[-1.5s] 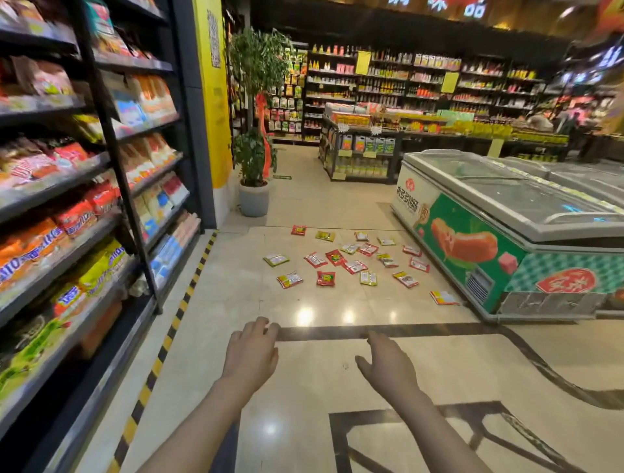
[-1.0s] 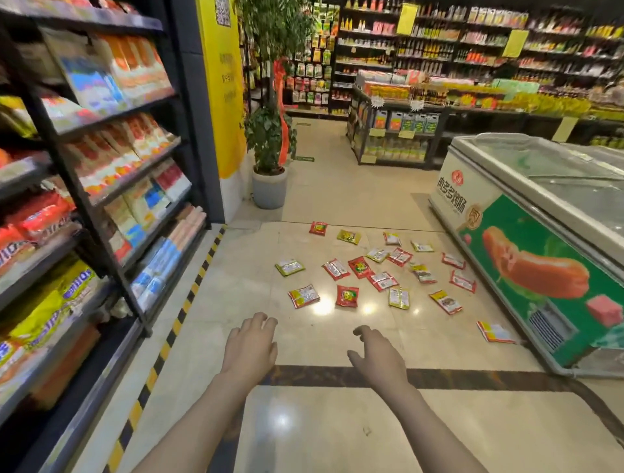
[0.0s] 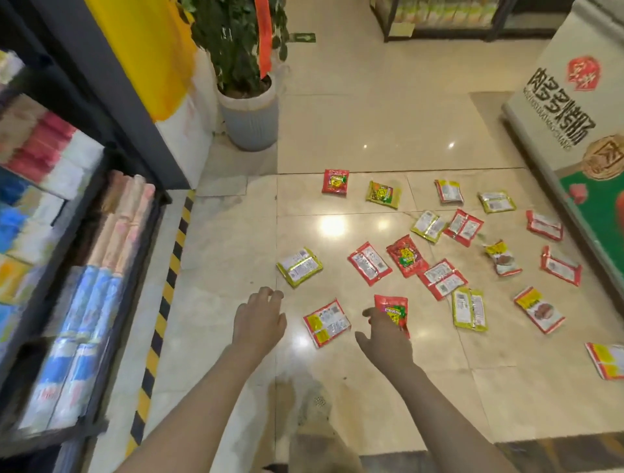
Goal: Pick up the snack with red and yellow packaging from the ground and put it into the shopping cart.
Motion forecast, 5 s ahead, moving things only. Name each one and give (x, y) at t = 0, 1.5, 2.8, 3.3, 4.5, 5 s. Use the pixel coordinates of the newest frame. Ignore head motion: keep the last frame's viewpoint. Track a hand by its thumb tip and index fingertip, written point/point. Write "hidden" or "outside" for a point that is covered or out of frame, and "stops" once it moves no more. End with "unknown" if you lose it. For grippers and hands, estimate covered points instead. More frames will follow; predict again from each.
yellow snack packet with white label: (299, 266) (300, 265) (325, 235) (423, 158) hidden hidden
red, yellow and white snack packet: (327, 323) (332, 277) (365, 247) (500, 190) hidden hidden
left hand: (282, 309)/(281, 290) (302, 266)/(299, 254) (320, 232)/(320, 225) (418, 150)/(416, 135) unknown
right hand: (357, 329)/(364, 309) (332, 278)/(347, 271) (367, 242)/(373, 238) (513, 177)/(526, 168) unknown

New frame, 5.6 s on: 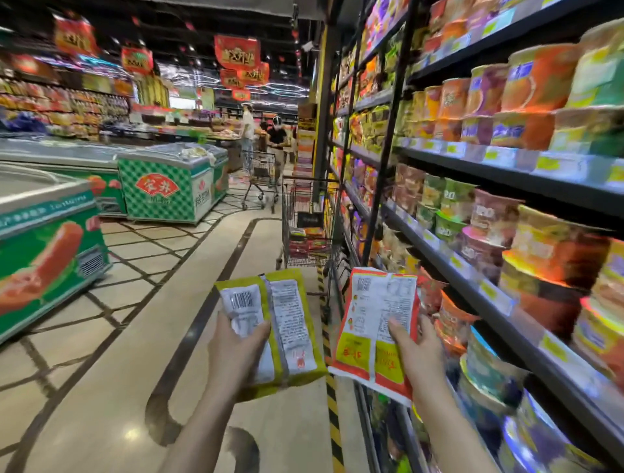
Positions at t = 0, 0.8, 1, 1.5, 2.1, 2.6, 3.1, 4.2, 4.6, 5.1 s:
yellow snack packet with white label: (272, 332) (297, 208) (299, 203) (301, 198) (300, 215) (299, 225) (299, 230) (295, 202) hidden hidden
red, yellow and white snack packet: (376, 332) (329, 205) (327, 202) (323, 200) (313, 216) (315, 233) (316, 237) (307, 201) hidden hidden
left hand: (270, 320)/(248, 306) (294, 211)/(285, 212) (296, 208)/(290, 207) (299, 205)/(294, 204) (298, 223)/(293, 224) (295, 236)/(290, 237) (294, 240)/(288, 241) (245, 214)/(243, 208) (183, 218)/(174, 215) (125, 261)/(108, 267)
right hand: (389, 317)/(395, 308) (335, 212)/(338, 211) (333, 208)/(338, 208) (326, 208)/(329, 209) (317, 223)/(321, 226) (319, 238)/(322, 241) (322, 241)/(324, 244) (265, 203)/(260, 199) (191, 202)/(179, 198) (98, 246)/(74, 245)

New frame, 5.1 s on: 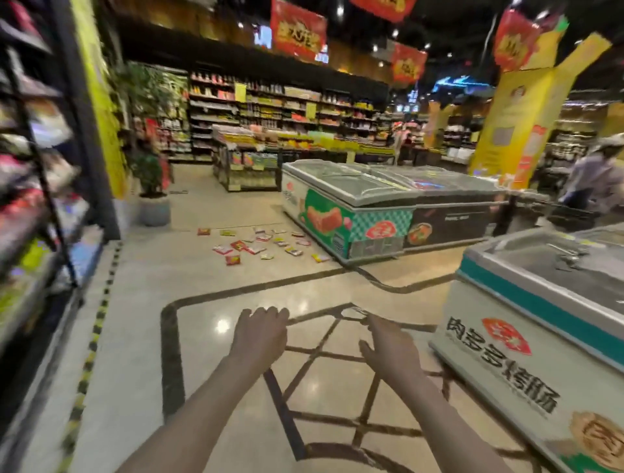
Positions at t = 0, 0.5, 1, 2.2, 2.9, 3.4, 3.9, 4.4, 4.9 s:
left hand: (283, 320)/(285, 307) (228, 250)/(228, 245) (227, 226)/(227, 223) (215, 185)/(215, 184) (220, 203)/(223, 204) (223, 239)/(227, 238) (226, 250)/(227, 246) (225, 250)/(223, 249) (227, 243)/(227, 243)
right hand: (358, 336)/(361, 313) (280, 253)/(280, 245) (267, 217)/(267, 214) (233, 190)/(235, 190) (235, 208)/(238, 210) (233, 246)/(241, 247) (233, 255)/(242, 256) (232, 255)/(235, 258) (236, 248)/(238, 248)

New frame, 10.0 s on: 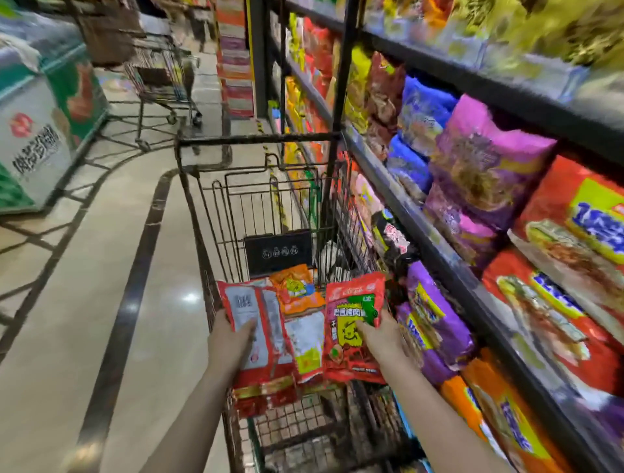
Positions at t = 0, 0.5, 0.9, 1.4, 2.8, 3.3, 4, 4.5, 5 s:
red snack packet with white label: (256, 333) (252, 289) (248, 298) (248, 295) hidden hidden hidden hidden hidden
red snack packet with yellow cartoon: (354, 329) (301, 277) (294, 290) (294, 290) hidden hidden hidden hidden hidden
left hand: (253, 319)/(240, 310) (248, 284)/(244, 284) (242, 299)/(232, 299) (251, 285)/(237, 293) unknown
right hand: (356, 322)/(361, 309) (305, 273)/(308, 270) (300, 283)/(307, 280) (303, 282)/(310, 276) unknown

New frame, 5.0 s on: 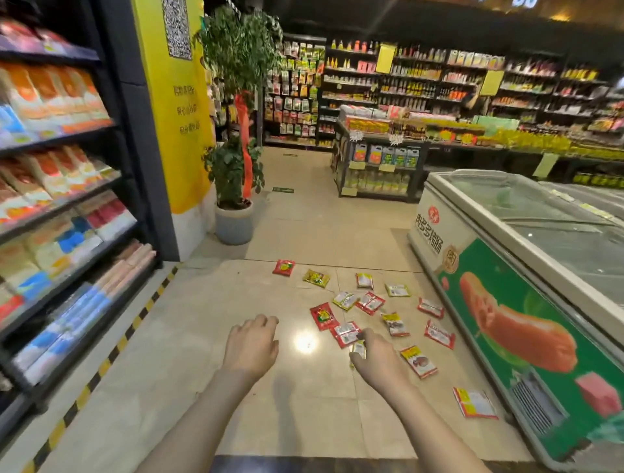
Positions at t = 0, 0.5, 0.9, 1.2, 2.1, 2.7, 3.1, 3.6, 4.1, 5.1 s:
red snack packet with yellow cartoon: (284, 267) (284, 267) (284, 267) (284, 267) (286, 268) (287, 268) (289, 237) (273, 181) (226, 159) (63, 340)
yellow snack packet with cartoon: (316, 278) (316, 278) (316, 278) (316, 278) (316, 277) (314, 274) (312, 240) (298, 178) (250, 148) outside
left hand: (275, 349)/(274, 331) (287, 232)/(286, 228) (282, 209)/(282, 208) (284, 206)/(283, 206) (285, 266)/(280, 265) (287, 266)/(284, 266) (287, 237)/(286, 235) (270, 181)/(268, 181) (220, 160)/(217, 157) (56, 329)/(50, 337)
right hand: (352, 349)/(358, 333) (335, 242)/(337, 239) (315, 220)/(318, 219) (312, 215)/(314, 216) (314, 275)/(320, 272) (314, 272)/(316, 273) (312, 240)/(315, 238) (297, 180)/(299, 179) (251, 150)/(250, 147) (4, 280)/outside

